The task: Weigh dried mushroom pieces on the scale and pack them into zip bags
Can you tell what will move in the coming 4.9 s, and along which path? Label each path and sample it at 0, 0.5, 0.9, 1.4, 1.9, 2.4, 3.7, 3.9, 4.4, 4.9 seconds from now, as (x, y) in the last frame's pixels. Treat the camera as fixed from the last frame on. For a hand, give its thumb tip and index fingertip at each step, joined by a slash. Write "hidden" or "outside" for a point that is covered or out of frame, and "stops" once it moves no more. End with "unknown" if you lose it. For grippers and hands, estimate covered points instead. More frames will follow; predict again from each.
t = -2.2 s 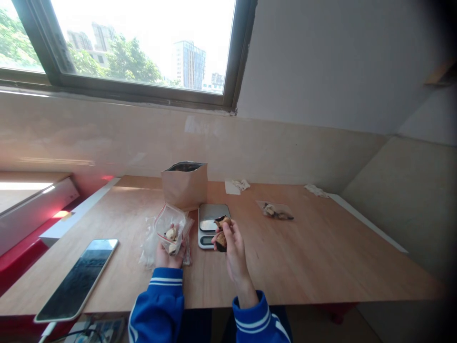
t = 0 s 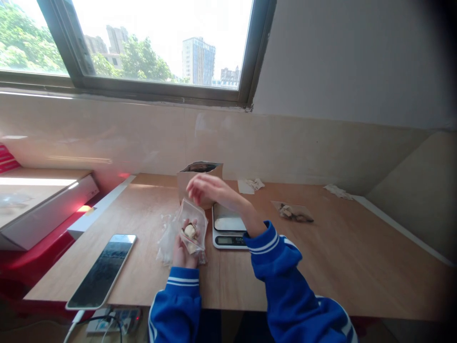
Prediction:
clear zip bag with red seal: (191, 229) (194, 225) (195, 220) (192, 224) (191, 225) (191, 223) (190, 224) (190, 225) (191, 225) (210, 229)
pale dried mushroom pieces: (190, 234) (203, 224) (206, 213) (203, 216) (216, 165) (209, 161) (204, 172) (197, 174) hidden hidden
left hand: (185, 231)/(187, 220) (193, 243)/(195, 222) (194, 233)/(192, 218) (197, 233)/(191, 219) (190, 235)/(182, 222) (191, 235)/(184, 223) (192, 235)/(183, 222) (192, 235)/(183, 223) (192, 234)/(184, 222) (195, 236)/(197, 224)
right hand: (194, 186)/(188, 192) (202, 237)/(194, 224) (208, 220)/(201, 203) (206, 227)/(195, 214) (216, 171)/(219, 158) (208, 168)/(205, 157) (199, 173)/(198, 167) (199, 174)/(197, 166) (198, 176)/(195, 179) (228, 209)/(225, 214)

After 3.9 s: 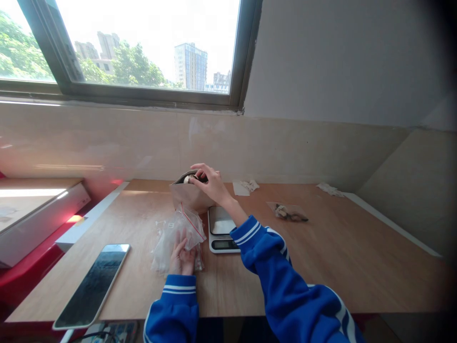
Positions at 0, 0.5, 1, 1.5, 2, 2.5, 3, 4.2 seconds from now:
clear zip bag with red seal: (186, 231) (186, 231) (205, 234) (221, 262) (232, 254) (187, 231) (178, 237) hidden
clear zip bag with red seal: (288, 212) (288, 212) (288, 212) (288, 212) (288, 212) (288, 212) (289, 211) (245, 271)
left hand: (187, 241)/(178, 229) (187, 241)/(179, 229) (190, 242)/(192, 230) (206, 241)/(206, 239) (226, 266)/(221, 255) (178, 238)/(171, 225) (166, 244)/(155, 234) (232, 257)/(227, 276)
right hand: (192, 179)/(190, 171) (191, 181)/(189, 184) (223, 213)/(220, 219) (235, 236)/(227, 238) (254, 233)/(247, 232) (254, 236)/(248, 231) (279, 218)/(285, 208) (254, 237)/(248, 234)

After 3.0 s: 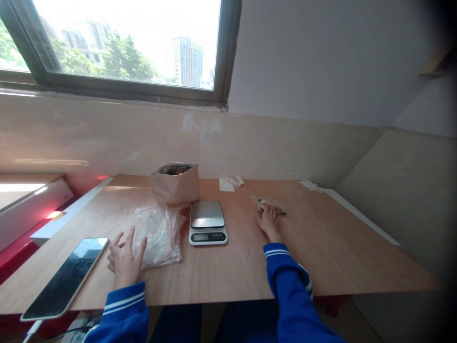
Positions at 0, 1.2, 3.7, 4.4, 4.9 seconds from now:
clear zip bag with red seal: (268, 206) (212, 260) (202, 245) (203, 246) (195, 235)
cream and dark dried mushroom pieces: hidden (215, 235) (200, 236) (210, 240) (210, 229)
left hand: (145, 237)/(135, 228) (203, 248)/(198, 265) (186, 231)/(195, 228) (195, 234)/(200, 234) (178, 230)/(190, 225)
right hand: (260, 213)/(266, 204) (227, 229)/(223, 227) (219, 235)/(214, 232) (202, 241)/(206, 234) (209, 236)/(213, 227)

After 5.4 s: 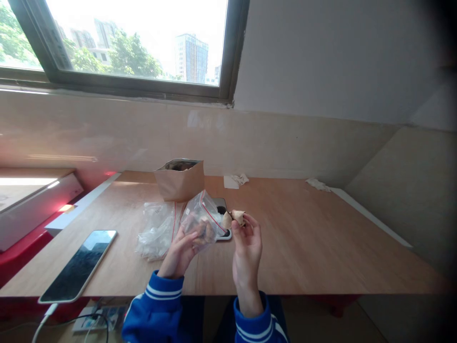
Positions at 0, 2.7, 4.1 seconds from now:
clear zip bag with red seal: (201, 222) (168, 219) (168, 220)
cream and dark dried mushroom pieces: (233, 218) (176, 164) (183, 168)
left hand: (198, 233)/(193, 214) (169, 228)/(169, 220) (169, 228)/(169, 221)
right hand: (235, 224)/(242, 216) (175, 166)/(174, 164) (179, 172)/(176, 167)

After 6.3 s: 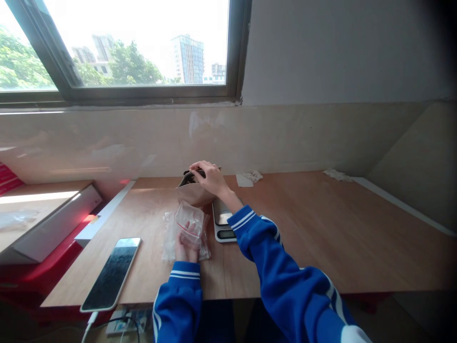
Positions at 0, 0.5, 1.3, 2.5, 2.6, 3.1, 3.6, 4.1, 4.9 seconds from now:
clear zip bag with red seal: (189, 225) (188, 227) (186, 224) (187, 225) (187, 225) (190, 225) (205, 229) (206, 224) (202, 231)
dark dried mushroom slice: (191, 173) (191, 171) (183, 189) hidden hidden hidden hidden hidden hidden
left hand: (185, 230)/(188, 222) (185, 231)/(188, 223) (185, 230)/(187, 219) (185, 230)/(188, 220) (185, 230)/(188, 221) (188, 230)/(191, 223) (196, 227)/(196, 224) (201, 225)/(199, 220) (189, 212)/(189, 213)
right hand: (194, 171)/(192, 170) (197, 169)/(195, 167) (190, 189)/(192, 191) (194, 185)/(182, 183) (191, 180)/(181, 177) (188, 174)/(186, 168) (210, 204)/(211, 201) (223, 200)/(221, 202) (220, 202)/(220, 203)

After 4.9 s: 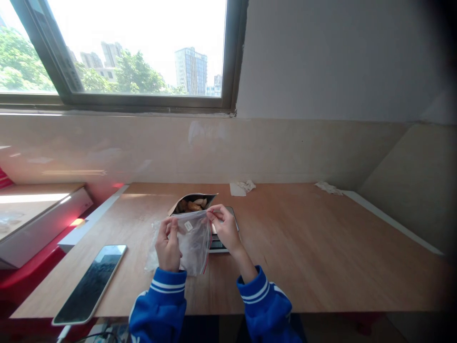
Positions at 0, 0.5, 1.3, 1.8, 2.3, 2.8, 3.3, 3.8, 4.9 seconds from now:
clear zip bag with red seal: (189, 241) (177, 231) (170, 236) (169, 240) (176, 241) (174, 245) (180, 238) stops
brown paper pouch: (193, 205) (193, 205) (193, 205) (193, 205) (191, 205) (182, 194) (183, 187) (187, 186) (187, 186)
pile of empty zip bags: (168, 248) (168, 248) (168, 248) (168, 248) (168, 248) (172, 249) (179, 243) stops
left hand: (176, 221)/(177, 222) (162, 210)/(164, 211) unknown
right hand: (208, 213)/(209, 214) (207, 209)/(206, 203) (179, 244)/(183, 236) (186, 242)/(188, 235) (201, 212)/(211, 189) (192, 192)/(201, 180) (198, 184)/(199, 177) (229, 207)/(222, 204) (259, 237)/(251, 234)

